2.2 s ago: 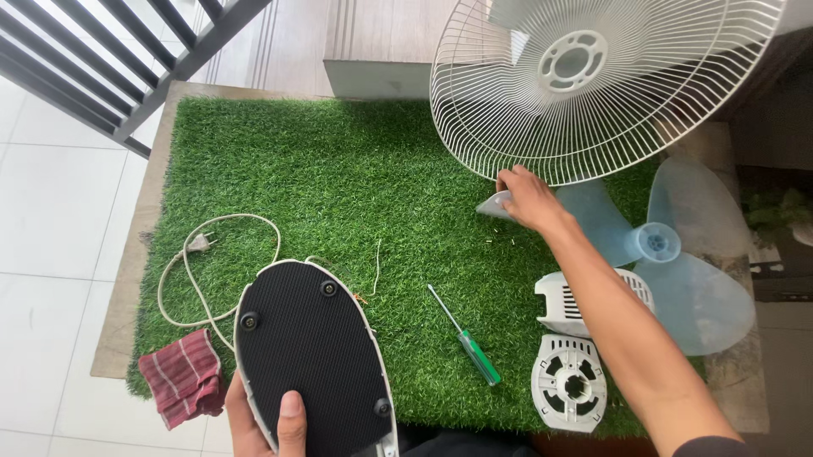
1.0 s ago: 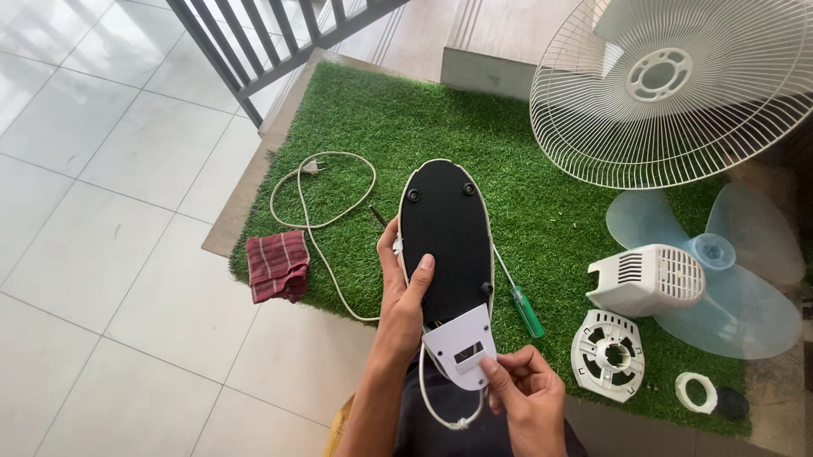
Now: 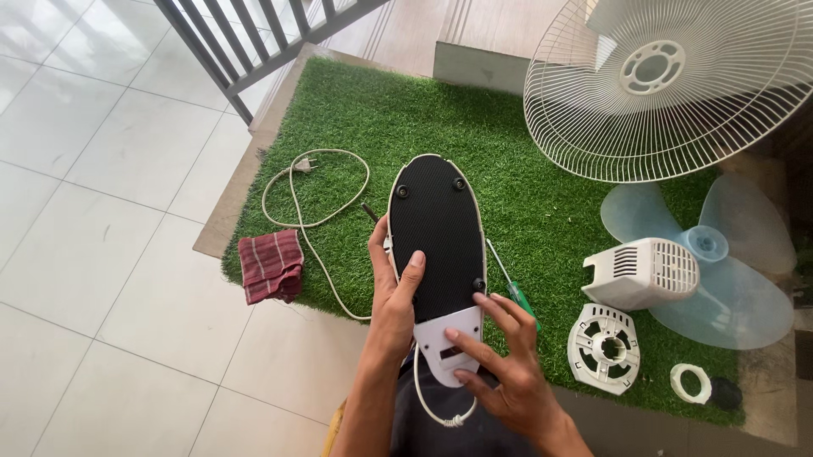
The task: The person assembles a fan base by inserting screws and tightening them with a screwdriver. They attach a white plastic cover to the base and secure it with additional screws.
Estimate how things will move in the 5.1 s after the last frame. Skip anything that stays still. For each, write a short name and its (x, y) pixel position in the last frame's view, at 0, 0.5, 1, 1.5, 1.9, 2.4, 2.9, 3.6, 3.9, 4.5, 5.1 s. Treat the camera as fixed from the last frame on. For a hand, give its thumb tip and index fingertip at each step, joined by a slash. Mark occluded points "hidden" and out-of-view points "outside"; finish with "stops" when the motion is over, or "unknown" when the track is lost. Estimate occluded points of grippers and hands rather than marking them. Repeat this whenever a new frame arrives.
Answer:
oval fan base with black underside: (438, 254) (438, 252) (438, 251) (426, 252) (419, 257) (411, 257) (418, 263) (414, 281) (412, 275) (432, 251) (431, 255)
small metal screw: hidden hidden hidden hidden hidden hidden hidden hidden hidden (520, 299) (491, 322)
left hand: (418, 252)/(391, 212) (420, 251)/(392, 211) (419, 253)/(392, 214) (417, 271)/(386, 223) (427, 309)/(393, 259) (425, 306)/(390, 258) (435, 313)/(394, 262) (438, 329)/(379, 280) (434, 322)/(380, 278) (449, 301)/(403, 251) (448, 306)/(402, 251)
right hand: (453, 371)/(449, 333) (455, 361)/(449, 325) (449, 366)/(446, 325) (442, 367)/(435, 325) (439, 370)/(432, 330) (514, 318)/(520, 293) (508, 313)/(522, 296) (562, 229)/(559, 216) (562, 234)/(562, 229) (533, 305)/(532, 295) (497, 340)/(497, 320)

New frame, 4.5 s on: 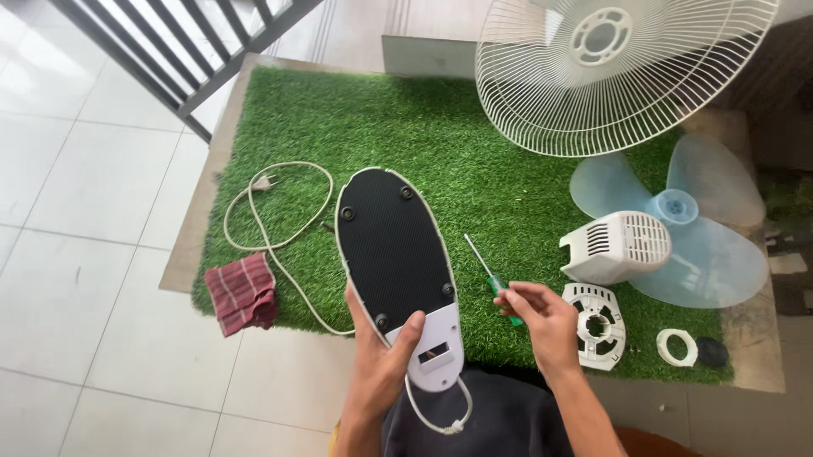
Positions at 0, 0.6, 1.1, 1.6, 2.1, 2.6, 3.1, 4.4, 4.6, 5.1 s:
small metal screw: (499, 291) (466, 326) (459, 336) (457, 336) (458, 338) (457, 340) (458, 339) (446, 336) (439, 334) (449, 336)
left hand: (419, 313)/(367, 265) (418, 319)/(365, 266) (425, 322)/(364, 267) (423, 323)/(362, 266) (426, 323)/(366, 266) (425, 323)/(364, 266) (422, 323)/(364, 266) (428, 331)/(373, 293) stops
right hand: (513, 296)/(510, 285) (474, 344)/(472, 323) (466, 346)/(465, 333) (463, 348)/(459, 327) (459, 348)/(463, 328) (462, 352)/(461, 333) (465, 353)/(462, 332) (448, 346)/(451, 338) (452, 354)/(448, 332) (449, 346)/(453, 334)

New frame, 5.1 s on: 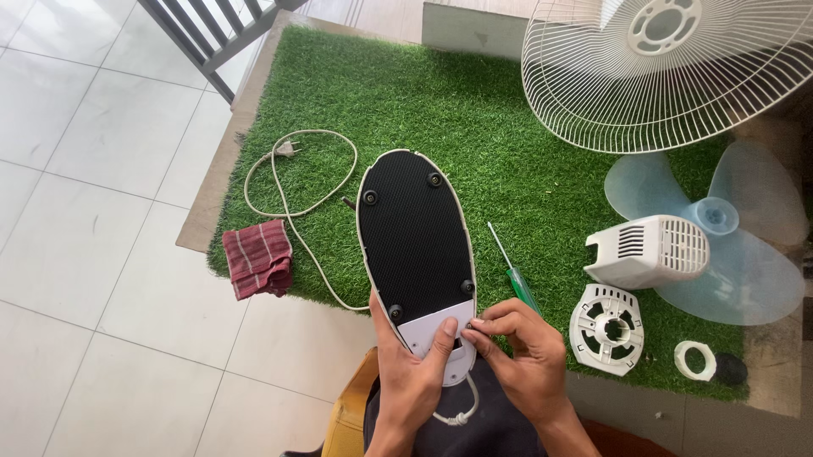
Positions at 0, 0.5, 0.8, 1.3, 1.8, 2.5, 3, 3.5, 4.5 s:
oval fan base with black underside: (417, 250) (424, 254) (425, 253) (429, 251) (436, 253) (444, 254) stops
white plastic cover plate: (442, 340) (447, 343) (446, 343) (450, 340) (457, 343) (461, 341) stops
green-handled screwdriver: (514, 273) (514, 273) (510, 274) (624, 335) (628, 387) (594, 401) (601, 398) (602, 390) (606, 394)
small metal screw: (469, 325) (475, 330) (475, 330) (477, 328) (486, 328) stops
left hand: (450, 319)/(393, 275) (455, 323)/(390, 271) (458, 323)/(390, 269) (460, 321)/(393, 265) (466, 322)/(395, 268) (471, 322)/(400, 268) stops
right hand: (468, 335)/(473, 323) (499, 311)/(492, 301) (512, 296)/(525, 270) (688, 343)/(679, 345) (709, 395)/(701, 394) (622, 445)/(643, 407) (660, 455)/(660, 428) (645, 436)/(653, 406) (638, 433)/(653, 405)

